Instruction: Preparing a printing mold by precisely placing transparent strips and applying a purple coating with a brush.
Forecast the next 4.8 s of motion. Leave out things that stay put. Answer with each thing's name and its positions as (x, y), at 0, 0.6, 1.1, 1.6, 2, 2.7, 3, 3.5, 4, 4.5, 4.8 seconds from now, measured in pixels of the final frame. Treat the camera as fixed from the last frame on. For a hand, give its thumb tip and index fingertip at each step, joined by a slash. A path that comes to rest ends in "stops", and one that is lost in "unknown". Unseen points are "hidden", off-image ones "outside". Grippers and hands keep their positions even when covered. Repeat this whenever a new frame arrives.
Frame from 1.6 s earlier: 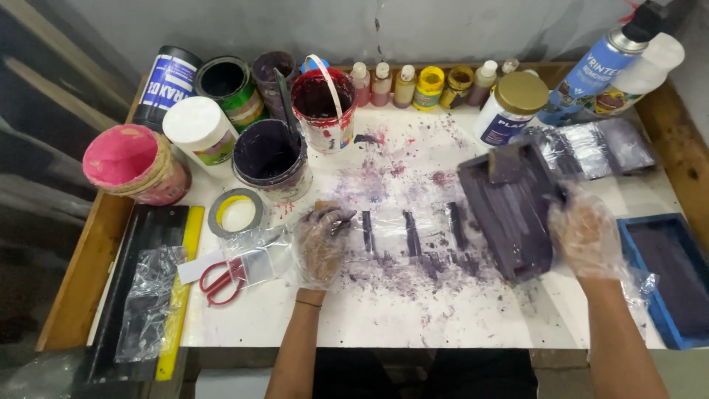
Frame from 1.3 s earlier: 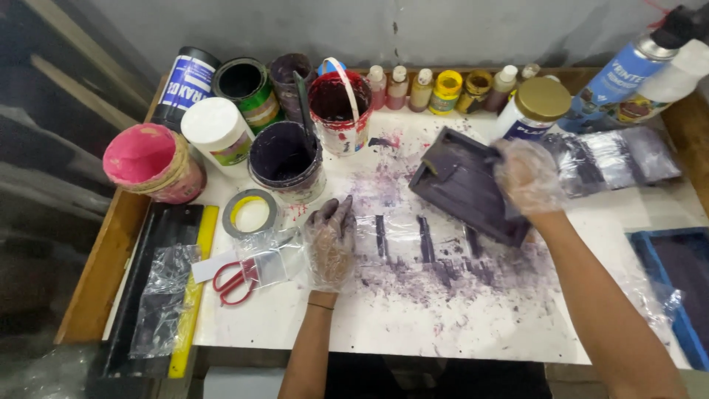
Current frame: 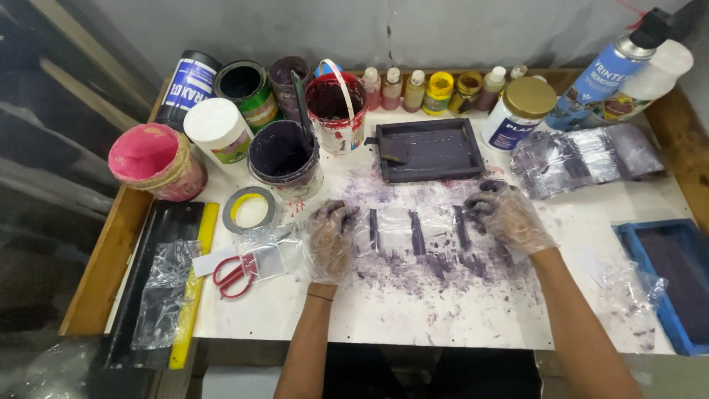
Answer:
transparent strip with purple stripes: (412, 231) (420, 230) (492, 224) (585, 162) (579, 158) (566, 167) (573, 158) stops
clear plastic strip: (271, 253) (271, 253) (271, 253) (271, 253) (271, 253) (271, 253) (271, 253) (271, 253) (271, 253) (226, 276) (227, 289)
left hand: (353, 223)/(352, 210) (358, 211)/(352, 196) (430, 206)/(422, 187) (513, 176)/(493, 158) (550, 146)/(543, 134) (545, 151)/(548, 144) (578, 171)/(581, 129) (514, 191)/(506, 147) (308, 247)/(261, 230) (248, 296)/(209, 287) (262, 296)/(231, 287)
right hand: (472, 214)/(467, 203) (486, 226)/(490, 200) (583, 227)/(587, 195) outside (678, 114)/(679, 102) (696, 123)/(687, 127) (703, 93)/outside (556, 204)/(558, 186) (350, 225)/(348, 199) (280, 238)/(279, 234) (269, 240)/(266, 237)

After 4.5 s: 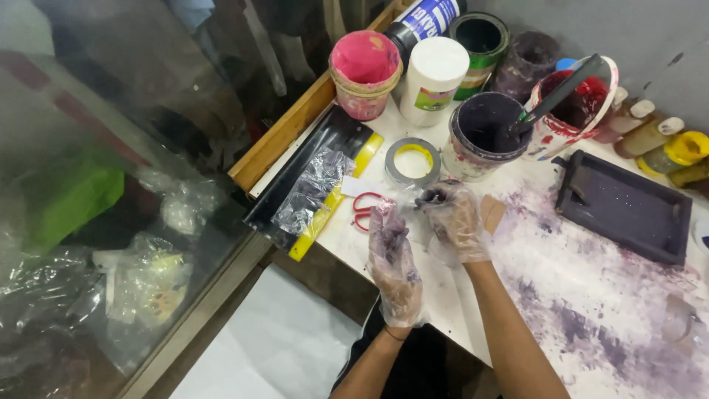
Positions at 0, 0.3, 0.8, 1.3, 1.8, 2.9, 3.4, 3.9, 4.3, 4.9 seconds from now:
clear plastic strip: (408, 208) (414, 221) (418, 231) (432, 237) (426, 239) (480, 237) (493, 260) (485, 257) (472, 254) (508, 265)
left hand: (405, 237)/(375, 208) (405, 243)/(381, 218) (410, 239)/(384, 224) (418, 241)/(413, 236) (417, 248)/(414, 237) (354, 206)/(360, 197) (412, 257)/(349, 227) (336, 206)/(323, 188) (448, 226)/(448, 214) (483, 272)/(490, 237)
right hand: (419, 201)/(421, 196) (427, 198)/(426, 193) (423, 214)/(427, 201) (437, 225)/(441, 198) (428, 233)/(429, 232) (588, 235)/(587, 239) (560, 295)/(558, 285) (571, 299)/(565, 289) (571, 294)/(566, 276) (584, 287)/(602, 271)

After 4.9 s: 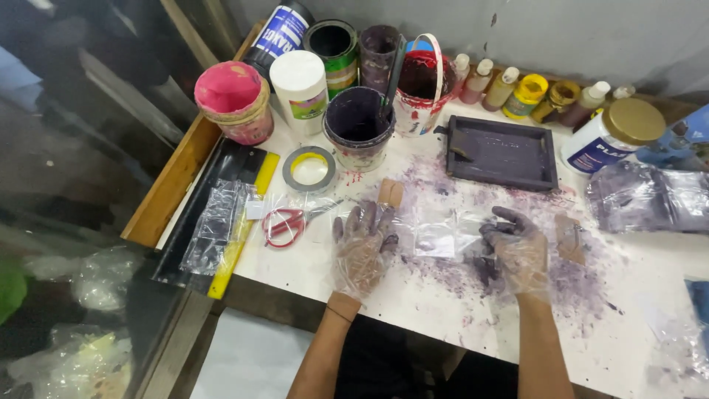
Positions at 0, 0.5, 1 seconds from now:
clear plastic strip: (401, 233) (422, 222) (447, 226)
left hand: (395, 245)/(392, 210) (379, 224)/(376, 195) (422, 236)/(430, 204)
right hand: (482, 229)/(495, 209) (530, 226)/(542, 206) (537, 226)/(554, 211)

